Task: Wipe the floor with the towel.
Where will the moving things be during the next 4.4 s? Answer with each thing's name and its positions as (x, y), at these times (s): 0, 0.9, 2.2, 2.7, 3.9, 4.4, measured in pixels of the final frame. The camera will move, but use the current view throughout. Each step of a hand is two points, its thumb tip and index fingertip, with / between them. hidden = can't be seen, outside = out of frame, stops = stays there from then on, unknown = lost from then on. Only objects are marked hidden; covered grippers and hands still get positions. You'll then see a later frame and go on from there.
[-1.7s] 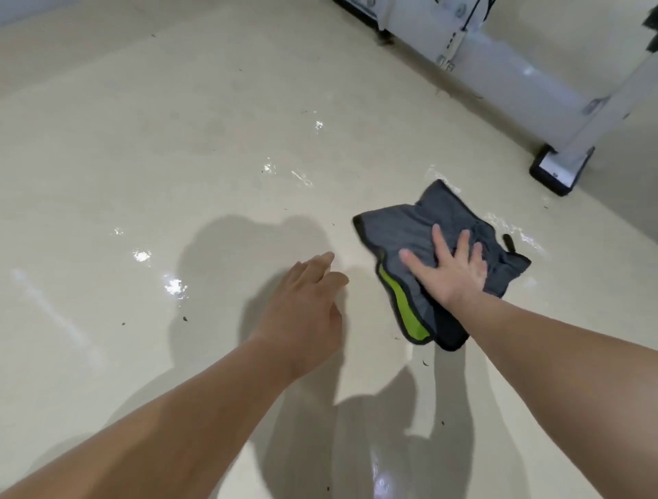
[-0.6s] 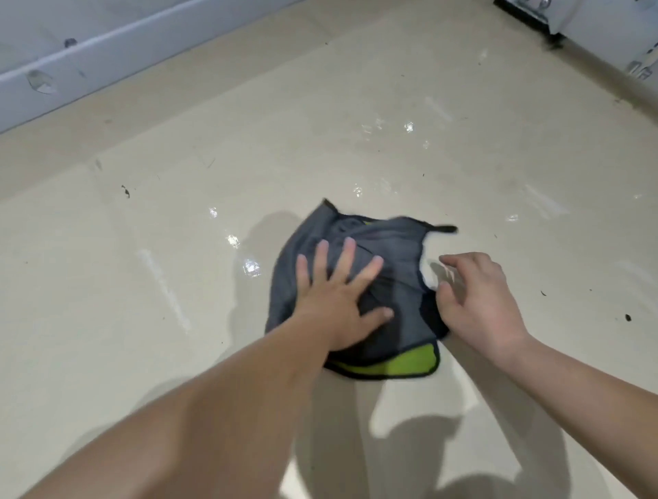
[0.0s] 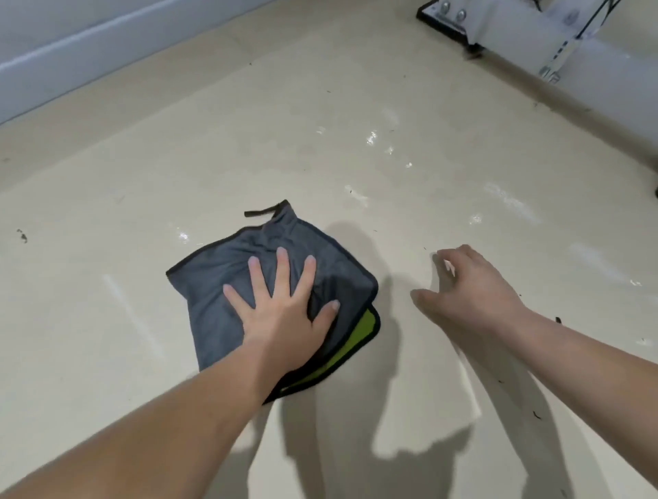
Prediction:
gray and green towel: (276, 298) (411, 306) (520, 245) (503, 246) (327, 138) (275, 193)
left hand: (333, 298)/(306, 256) (478, 350)/(475, 302) (485, 265)/(495, 247) (530, 284)/(549, 246) (341, 154)/(345, 130) (305, 203)/(295, 170)
right hand: (416, 294)/(434, 267) (510, 316)/(499, 275) (470, 256)/(486, 215) (602, 238)/(586, 221) (408, 178)/(437, 181) (339, 158)/(356, 116)

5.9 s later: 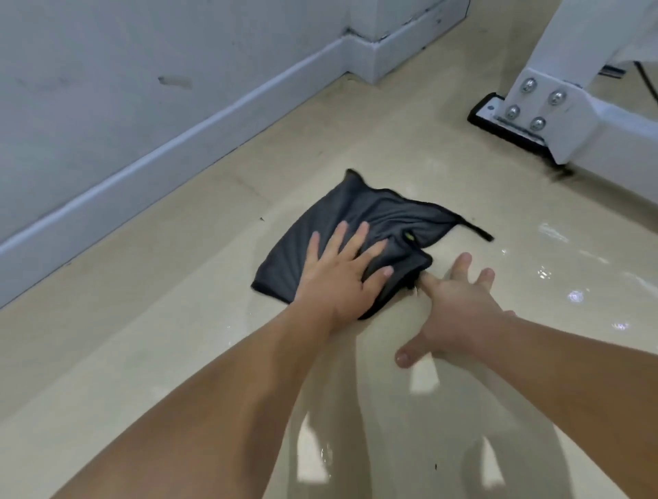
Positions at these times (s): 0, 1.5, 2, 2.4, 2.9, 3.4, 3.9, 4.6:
gray and green towel: (355, 245) (425, 287) (507, 295) outside outside outside outside hidden
left hand: (387, 265)/(383, 237) (477, 315)/(460, 274) (593, 326)/(542, 279) outside outside outside unknown
right hand: (391, 370)/(406, 270) (509, 324)/(505, 269) outside outside outside outside outside outside

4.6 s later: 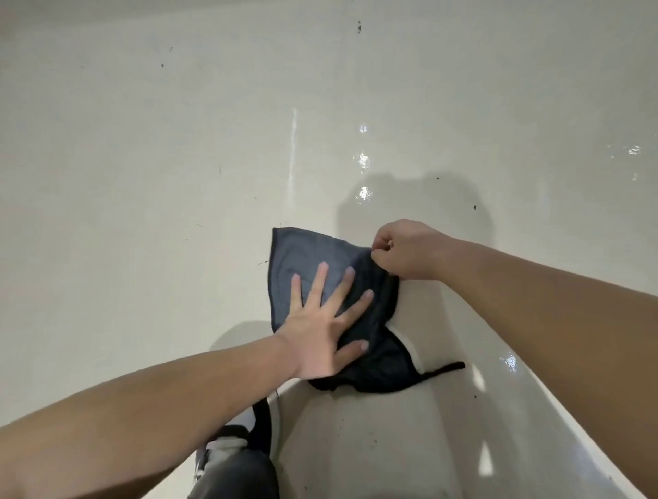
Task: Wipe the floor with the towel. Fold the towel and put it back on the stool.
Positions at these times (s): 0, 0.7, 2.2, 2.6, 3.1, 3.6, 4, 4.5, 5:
gray and green towel: (337, 311) (351, 321) (105, 254) (170, 279) (157, 283) (129, 169) (132, 180) (181, 229) (142, 221)
left hand: (365, 340)/(368, 290) (371, 381)/(376, 316) (143, 263)/(122, 233) (121, 245)/(111, 231) (117, 245)/(104, 251) outside (45, 192)/(51, 183) (142, 286)/(121, 304) (5, 176)/outside
right hand: (377, 251)/(377, 259) (374, 267)/(372, 263) (111, 230)/(123, 225) (183, 242)/(201, 249) (167, 235)/(178, 233) (150, 86)/(158, 97) (234, 183)/(220, 182) (238, 242)/(243, 248) (239, 158)/(217, 143)

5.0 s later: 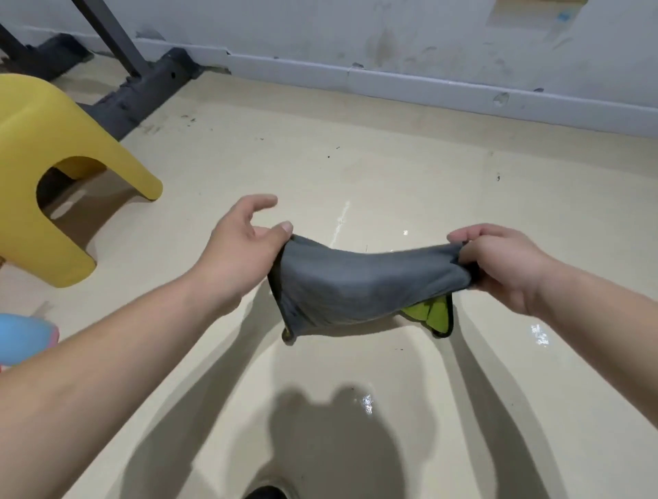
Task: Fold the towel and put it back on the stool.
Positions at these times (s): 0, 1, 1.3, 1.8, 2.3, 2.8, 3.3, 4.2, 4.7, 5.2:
gray and green towel: (365, 286) (393, 264) (381, 276) (380, 310) (377, 317) (384, 315) (347, 305) outside outside outside
left hand: (287, 220)/(285, 208) (267, 208)/(259, 209) (299, 222)/(300, 220) (288, 337)/(312, 339) (343, 311)/(330, 307) (350, 289)/(338, 285) (365, 282)/(348, 286) outside outside (94, 128)/(94, 112)
right hand: (464, 261)/(447, 243) (504, 255)/(499, 245) (483, 224)/(463, 228) (459, 348)/(458, 348) (416, 306)/(435, 316) (426, 298)/(433, 288) (366, 257)/(348, 273) outside (15, 91)/(23, 96) (114, 127)/(110, 135)

